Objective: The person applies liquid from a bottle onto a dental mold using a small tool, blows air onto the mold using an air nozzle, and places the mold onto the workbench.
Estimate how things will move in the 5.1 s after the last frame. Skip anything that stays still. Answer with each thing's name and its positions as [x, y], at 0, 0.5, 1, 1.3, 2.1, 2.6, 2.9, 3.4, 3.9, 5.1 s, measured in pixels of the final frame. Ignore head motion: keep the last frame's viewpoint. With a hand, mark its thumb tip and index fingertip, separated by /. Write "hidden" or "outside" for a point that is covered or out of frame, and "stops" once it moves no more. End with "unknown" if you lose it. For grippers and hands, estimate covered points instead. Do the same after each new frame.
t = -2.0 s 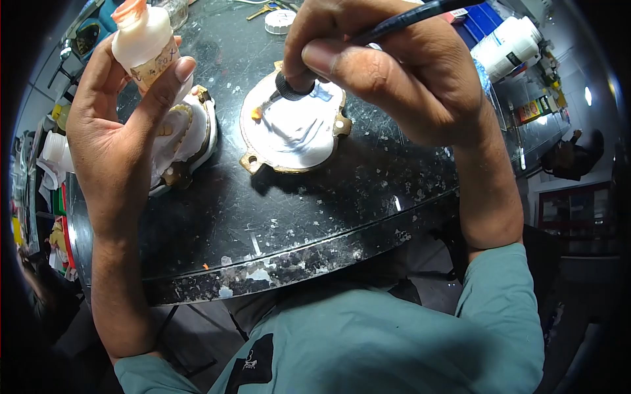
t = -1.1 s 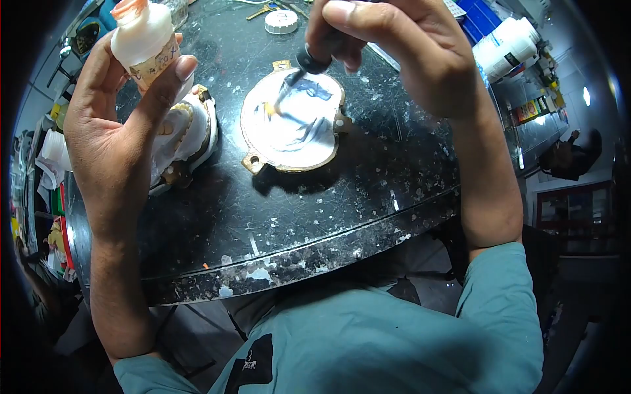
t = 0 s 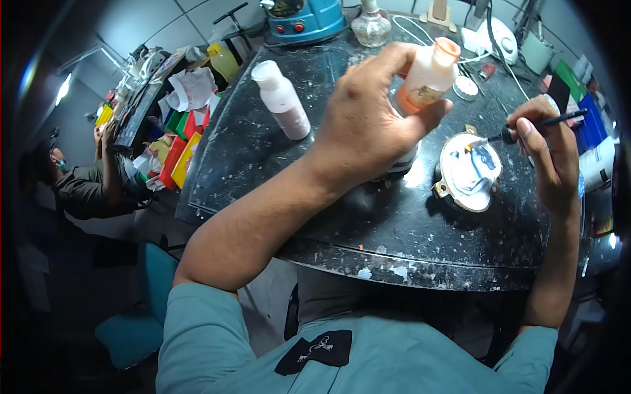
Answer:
black-handled brush: [510, 134] [518, 134] [535, 141] [535, 140] [520, 160] [522, 151] [523, 132] [519, 129] [523, 124] [516, 122]
brass dental flask half with white plaster mold: [469, 171] [476, 172] [508, 178] [510, 179] [494, 176] [496, 174] [511, 160] [504, 156] stops
left hand: [450, 118]/[434, 68] [450, 115]/[437, 66] [448, 112]/[432, 60] [448, 112]/[432, 58] [447, 111]/[429, 62] [436, 111]/[420, 50] [439, 114]/[425, 51] [437, 112]/[422, 52] [445, 111]/[429, 60] [447, 113]/[428, 59]
right hand: [524, 122]/[518, 128] [528, 124]/[518, 128] [537, 121]/[539, 120] [534, 122]/[541, 127] [513, 145]/[519, 138] [524, 133]/[530, 136] [528, 122]/[531, 120] [526, 117]/[521, 108] [530, 113]/[524, 105] [532, 110]/[523, 103]

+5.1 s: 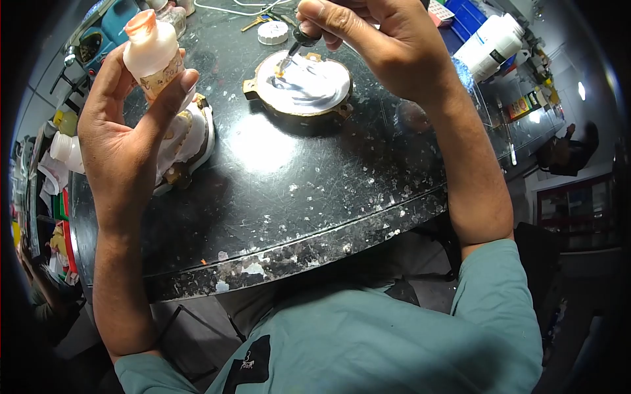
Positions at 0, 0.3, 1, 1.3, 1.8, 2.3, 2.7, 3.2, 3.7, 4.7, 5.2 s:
black-handled brush: [307, 34] [309, 26] [316, 27] [314, 26] [330, 38] [308, 43] [322, 37] [323, 42] [335, 41] [319, 40] [317, 34]
right hand: [322, 8]/[311, 8] [323, 0]/[315, 1] [318, 5]/[315, 2] [323, 5]/[329, 7] [334, 2]/[326, 11] [317, 21]/[309, 19] [326, 14]/[321, 12] [327, 13]/[322, 14] [337, 5]/[330, 25] [331, 8]/[320, 23] [325, 12]/[316, 24]

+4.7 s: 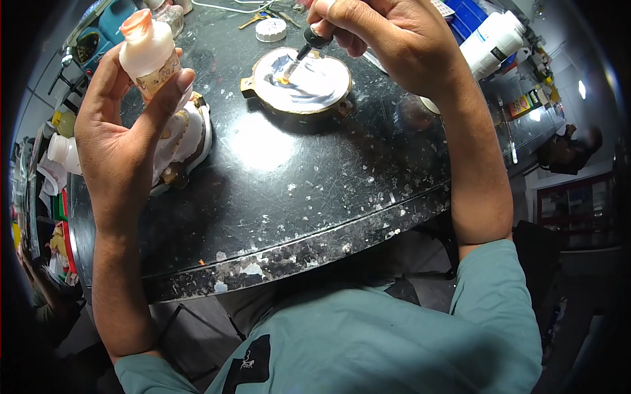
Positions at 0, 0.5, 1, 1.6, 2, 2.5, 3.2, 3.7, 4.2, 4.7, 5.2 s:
black-handled brush: [317, 36] [315, 31] [316, 32] [318, 28] [318, 33] [341, 34] [348, 36] [346, 43] [347, 50] [353, 57] [360, 46]
right hand: [330, 3]/[318, 19] [323, 8]/[314, 20] [329, 9]/[321, 14] [332, 24]/[317, 6] [334, 16]/[327, 18] [354, 4]/[340, 14] [358, 1]/[342, 9] [364, 14]/[354, 30] [356, 35]/[350, 33] [368, 42]/[359, 43] [375, 33]/[360, 30]

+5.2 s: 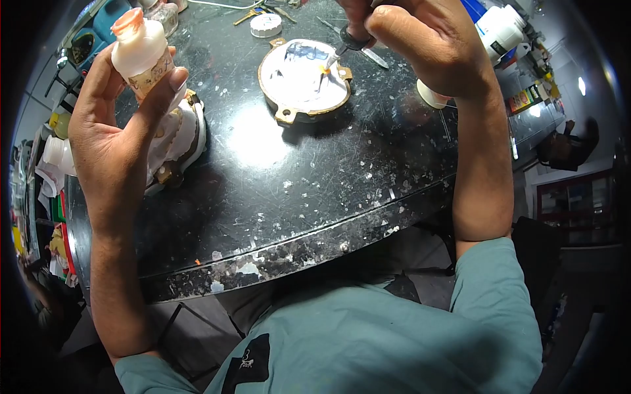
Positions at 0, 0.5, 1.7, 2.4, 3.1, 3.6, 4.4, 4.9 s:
black-handled brush: [355, 37] [337, 35] [317, 49] [354, 42] [341, 33] [347, 52] [339, 66] [337, 45]
right hand: [369, 24]/[355, 22] outside outside/[310, 24] outside/[344, 15] outside [342, 9]/[316, 13] [316, 29]/[324, 47] [329, 2]/[315, 10]

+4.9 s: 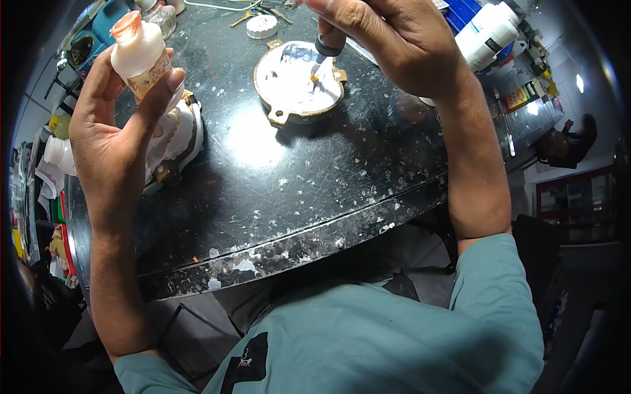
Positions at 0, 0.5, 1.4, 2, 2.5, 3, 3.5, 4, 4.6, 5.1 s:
black-handled brush: [329, 44] [332, 31] [312, 67] [309, 53] [323, 55] [333, 54] [332, 47] [325, 24] [313, 31] [332, 33]
right hand: [320, 3]/[307, 11] outside [288, 22]/[315, 48] [296, 2]/[292, 24] outside/[304, 19] [312, 6]/[314, 26] outside/[316, 22] outside/[316, 1] outside outside

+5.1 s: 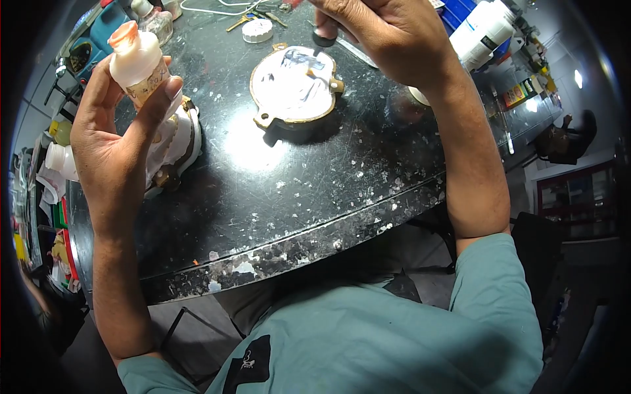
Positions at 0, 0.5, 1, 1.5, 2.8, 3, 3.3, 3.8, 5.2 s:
small white bottle with orange neck: [141, 66] [142, 66] [142, 66] [142, 66] [142, 66] [142, 66] [142, 66] [141, 66] [148, 76]
black-handled brush: [324, 36] [322, 30] [316, 32] [296, 25] [300, 53] [287, 41] [287, 44] [285, 47] [333, 45]
right hand: outside outside outside [307, 2]/[296, 8] outside/[298, 25] outside/[291, 23] [302, 2]/[298, 27] [298, 7]/[294, 28] outside/[317, 7]

